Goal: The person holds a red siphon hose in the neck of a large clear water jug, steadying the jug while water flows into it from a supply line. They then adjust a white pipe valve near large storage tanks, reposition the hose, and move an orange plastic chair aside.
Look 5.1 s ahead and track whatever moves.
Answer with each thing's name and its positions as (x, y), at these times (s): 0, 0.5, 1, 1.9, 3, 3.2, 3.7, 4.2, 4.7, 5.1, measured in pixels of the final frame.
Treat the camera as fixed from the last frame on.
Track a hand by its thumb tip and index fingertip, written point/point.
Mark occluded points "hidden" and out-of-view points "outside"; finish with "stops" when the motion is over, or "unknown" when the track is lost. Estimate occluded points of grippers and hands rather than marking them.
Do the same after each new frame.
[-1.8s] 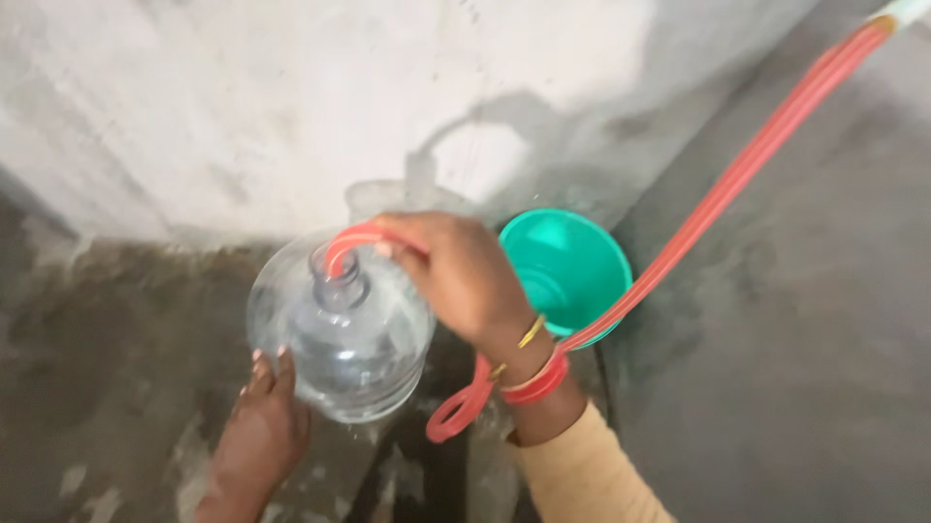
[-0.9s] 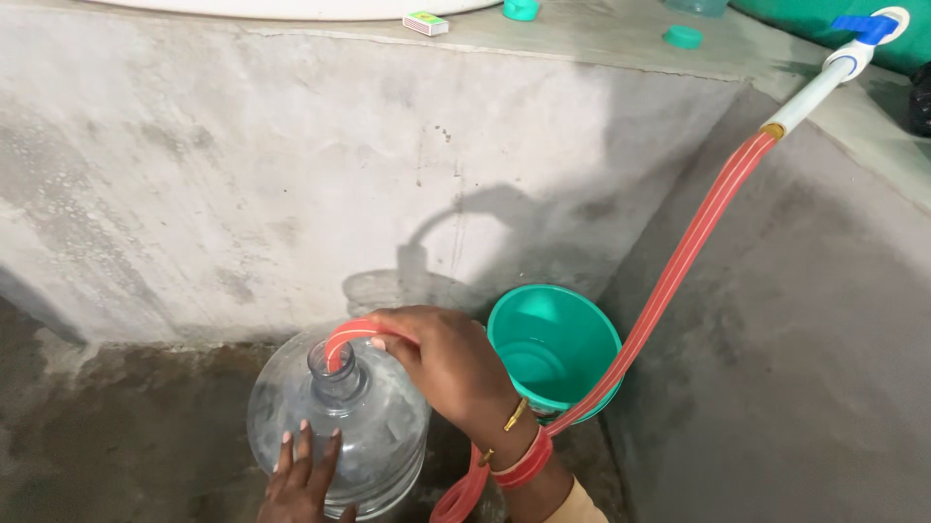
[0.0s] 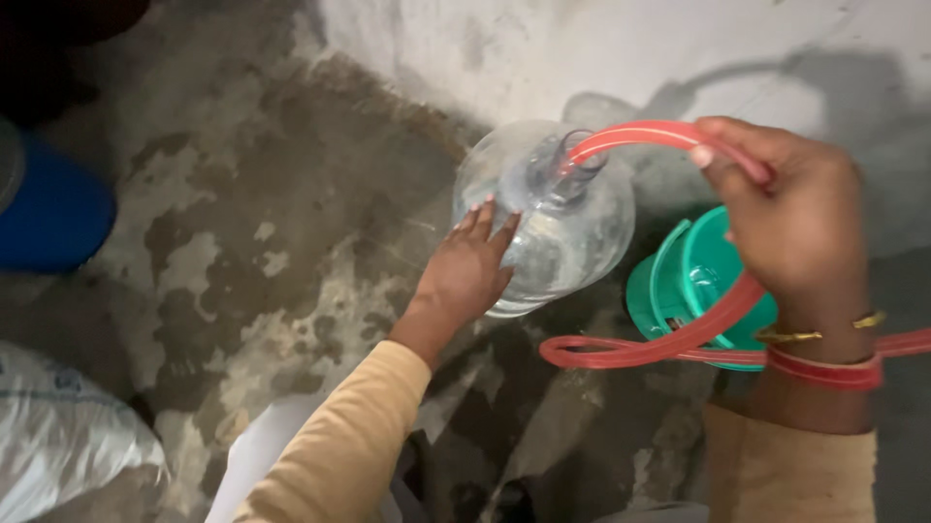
red hose with white stripe: (723, 315) (728, 315) (726, 321) (722, 325) (715, 331) (711, 330) (730, 329) (761, 338) (750, 338) (726, 337)
right hand: (700, 156)/(704, 131) (703, 149)/(709, 123) (699, 155)/(708, 127) (698, 157)/(702, 130) (686, 168)/(688, 141) (679, 170)/(680, 141) (703, 163)/(705, 136) (732, 156)/(740, 120) (718, 162)/(721, 129) (688, 176)/(690, 144)

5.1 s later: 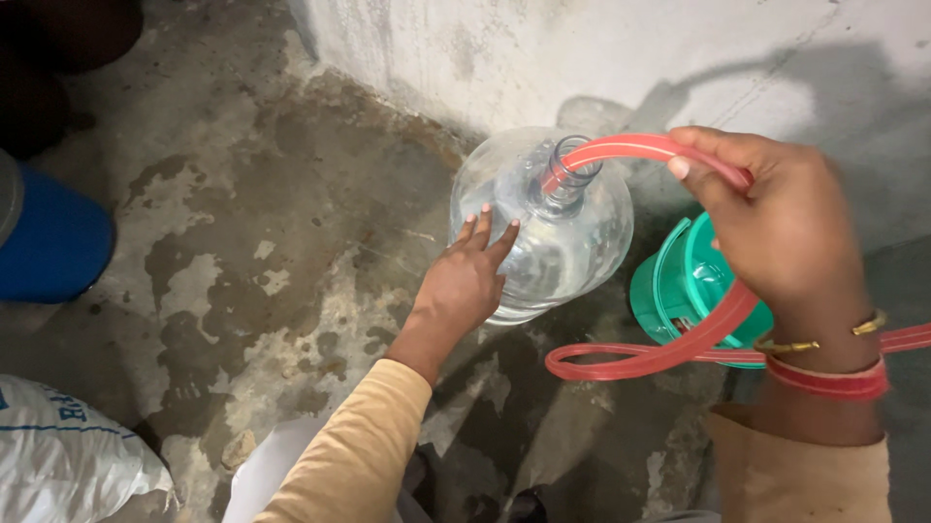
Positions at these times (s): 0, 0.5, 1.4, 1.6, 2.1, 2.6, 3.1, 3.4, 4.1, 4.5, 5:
red hose with white stripe: (720, 323) (712, 318) (677, 308) (669, 306) (651, 302) (633, 294) (629, 289) (637, 297) (745, 298) (744, 301) (783, 305)
left hand: (500, 279)/(513, 219) (507, 279)/(519, 218) (514, 271)/(528, 211) (517, 271)/(530, 210) (516, 271)/(529, 210) (519, 271)/(533, 211) (520, 270)/(534, 211) (517, 266)/(535, 210) (507, 265)/(528, 211) (493, 266)/(523, 211) (502, 275)/(525, 212)
right hand: (679, 168)/(679, 138) (666, 169)/(670, 139) (641, 169)/(646, 142) (636, 166)/(638, 146) (629, 165)/(634, 142) (623, 167)/(625, 142) (614, 166)/(621, 138) (615, 170)/(622, 146) (714, 139)/(717, 117) (711, 140)/(709, 100) (731, 124)/(736, 84)

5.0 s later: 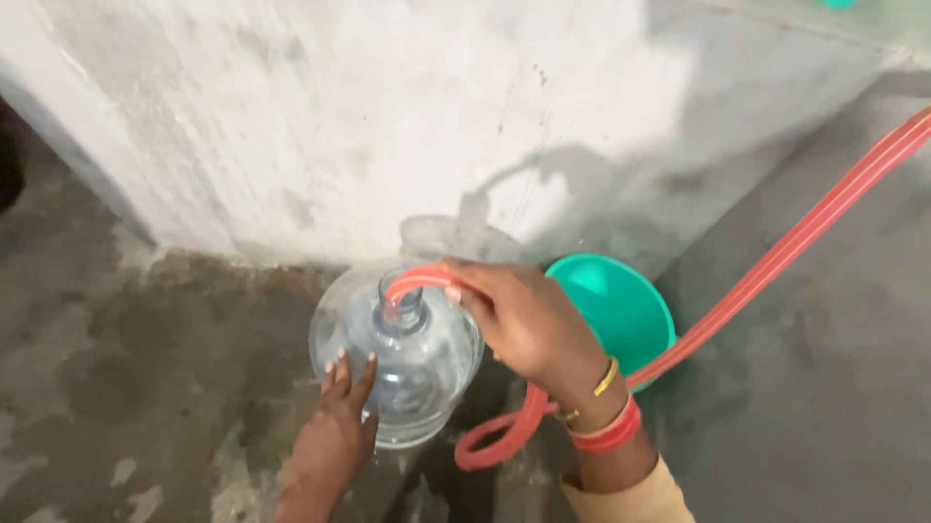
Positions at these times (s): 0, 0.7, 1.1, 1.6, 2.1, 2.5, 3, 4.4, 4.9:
red hose with white stripe: (529, 414) (541, 405) (547, 412) (543, 407) (498, 410) (473, 412) (450, 419) (479, 405) (497, 408)
right hand: (439, 286)/(433, 255) (465, 306)/(459, 276) (464, 310)/(469, 283) (462, 321)/(459, 293) (440, 318)/(432, 292) (428, 317)/(423, 294) (404, 336)/(398, 300) (450, 282)/(437, 270) (456, 283)/(446, 272)

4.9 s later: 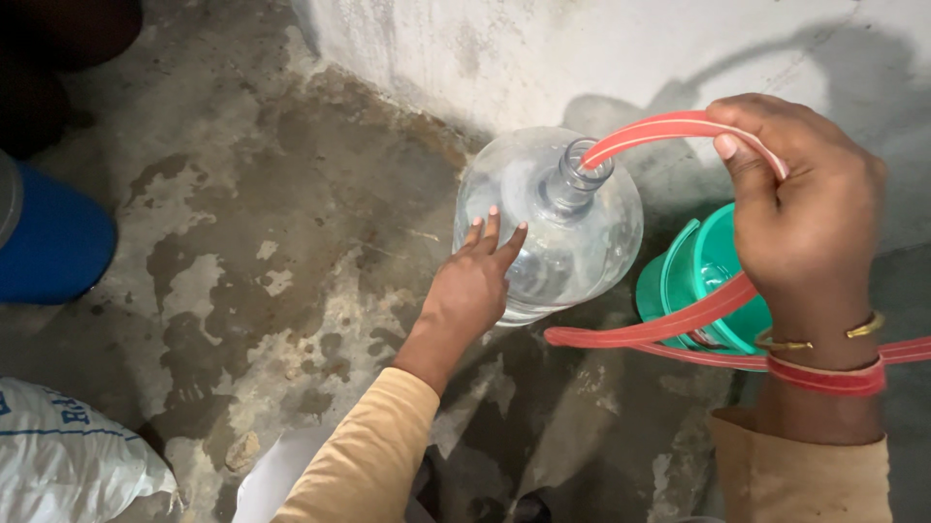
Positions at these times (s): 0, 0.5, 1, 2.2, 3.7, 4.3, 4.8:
right hand: (731, 137)/(724, 117) (709, 148)/(701, 124) (698, 155)/(689, 132) (675, 168)/(679, 138) (680, 167)/(677, 141) (686, 168)/(681, 144) (688, 169)/(681, 144)

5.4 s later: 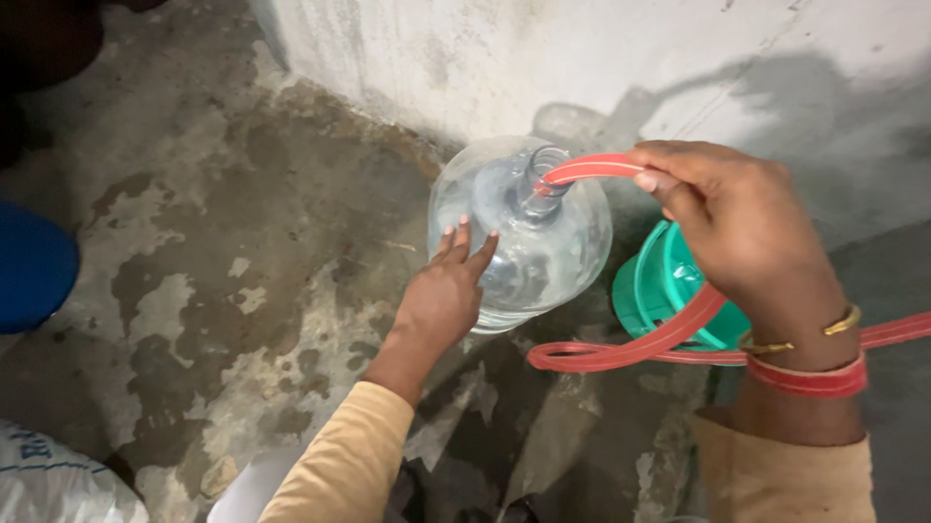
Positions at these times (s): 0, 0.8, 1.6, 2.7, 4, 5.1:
red hose with white stripe: (689, 318) (682, 322) (582, 309) (564, 298) (645, 278) (621, 293)
right hand: (644, 178)/(641, 149) (643, 178)/(639, 152) (570, 187)/(571, 157) (567, 174)/(553, 201) (692, 148)/(692, 187) (639, 162)/(635, 198)

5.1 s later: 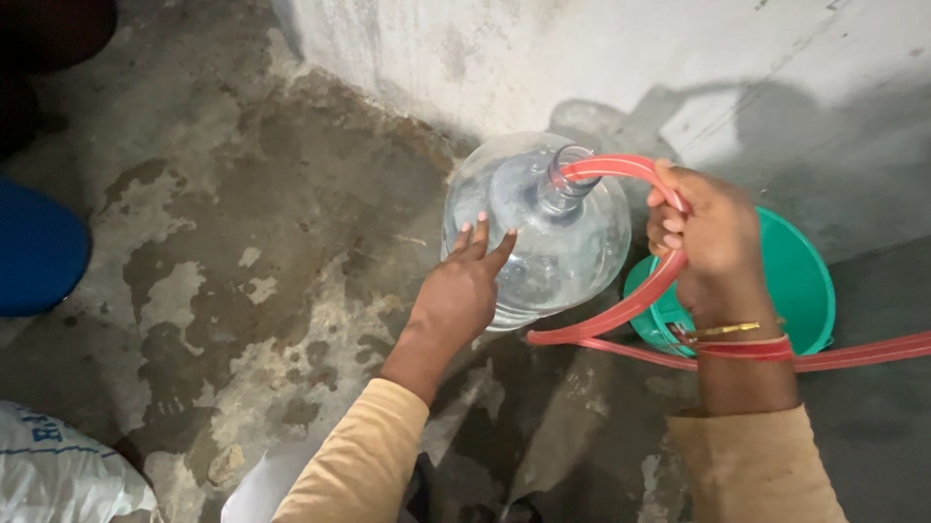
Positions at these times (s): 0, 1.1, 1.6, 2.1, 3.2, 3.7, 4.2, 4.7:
red hose with white stripe: (644, 296) (586, 306) (579, 308) (652, 306) (698, 310) (694, 311) (699, 311) (696, 319)
left hand: (485, 279)/(511, 227) (471, 267)/(478, 219) (466, 271)/(471, 221) (466, 273)/(470, 221) (472, 278)/(470, 222) (468, 277)/(468, 223) (469, 274)/(464, 225) (488, 294)/(468, 228)
right hand: (668, 165)/(663, 201) (579, 188)/(585, 160) (578, 181)/(576, 166) (639, 158)/(642, 143) (681, 168)/(674, 145) (678, 170)/(670, 145) (681, 164)/(676, 144) (674, 172)/(671, 149)

